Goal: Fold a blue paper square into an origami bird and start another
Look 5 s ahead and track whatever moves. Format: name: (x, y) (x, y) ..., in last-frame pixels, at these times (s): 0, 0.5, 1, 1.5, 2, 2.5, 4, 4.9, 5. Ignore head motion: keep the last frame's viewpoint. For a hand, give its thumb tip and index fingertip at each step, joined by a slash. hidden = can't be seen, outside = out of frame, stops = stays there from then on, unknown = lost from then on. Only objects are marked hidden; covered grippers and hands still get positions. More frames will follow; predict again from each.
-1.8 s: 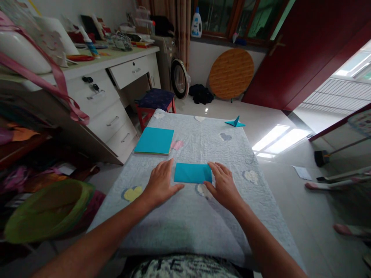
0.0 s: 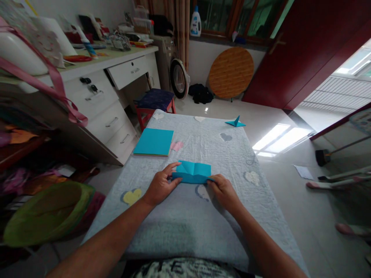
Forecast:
left hand: (181, 179)/(181, 164) (180, 180)/(178, 160) (181, 178)/(183, 166) (182, 177)/(184, 176) (192, 190)/(199, 180) (195, 202)/(198, 180) stops
right hand: (209, 181)/(204, 183) (209, 177)/(207, 183) (208, 175)/(208, 181) (208, 174)/(208, 178) (209, 174)/(208, 177) (209, 173)/(209, 176) (210, 173)/(212, 169) (197, 190)/(192, 182) (196, 191)/(192, 180)

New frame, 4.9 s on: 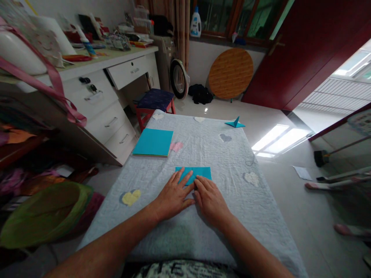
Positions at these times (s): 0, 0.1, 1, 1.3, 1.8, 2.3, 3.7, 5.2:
creased blue origami paper sheet: (194, 175) (194, 176) (193, 176) (193, 176) (193, 176) (193, 174) (196, 167) (196, 166)
left hand: (195, 202)/(198, 182) (196, 202)/(198, 181) (177, 201)/(179, 188) (176, 200)/(178, 188) (170, 194)/(173, 188) (179, 183)/(174, 160) (179, 178)/(182, 178) (178, 174)/(177, 175)
right hand: (197, 191)/(191, 183) (196, 192)/(192, 181) (197, 199)/(196, 185) (211, 200)/(209, 186) (213, 183)/(212, 173) (214, 177)/(211, 177) (202, 182)/(197, 182) (208, 175)/(210, 168)

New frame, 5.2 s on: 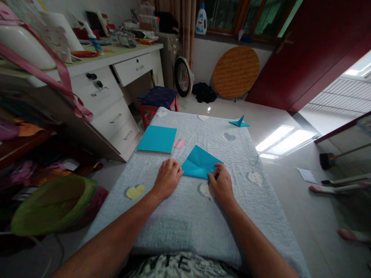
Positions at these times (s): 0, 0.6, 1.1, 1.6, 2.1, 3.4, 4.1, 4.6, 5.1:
left hand: (181, 171)/(180, 172) (201, 200)/(204, 180) (199, 199)/(202, 179) (201, 199)/(202, 179) (200, 200)/(202, 179) (200, 200)/(201, 177) (190, 196)/(187, 177) (179, 172)/(179, 172) (178, 172)/(178, 173)
right hand: (211, 173)/(213, 167) (211, 173)/(213, 168) (212, 172)/(214, 168) (212, 172)/(214, 168) (212, 172)/(214, 168) (202, 180)/(195, 176) (202, 180)/(196, 175) (197, 183)/(195, 175) (197, 183)/(194, 175)

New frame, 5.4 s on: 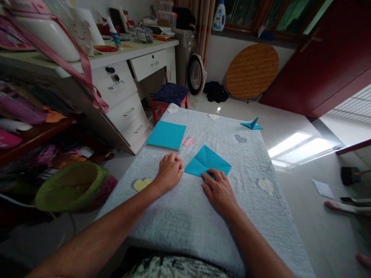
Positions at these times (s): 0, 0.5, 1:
left hand: (180, 168)/(180, 169) (195, 192)/(193, 174) (190, 192)/(186, 173)

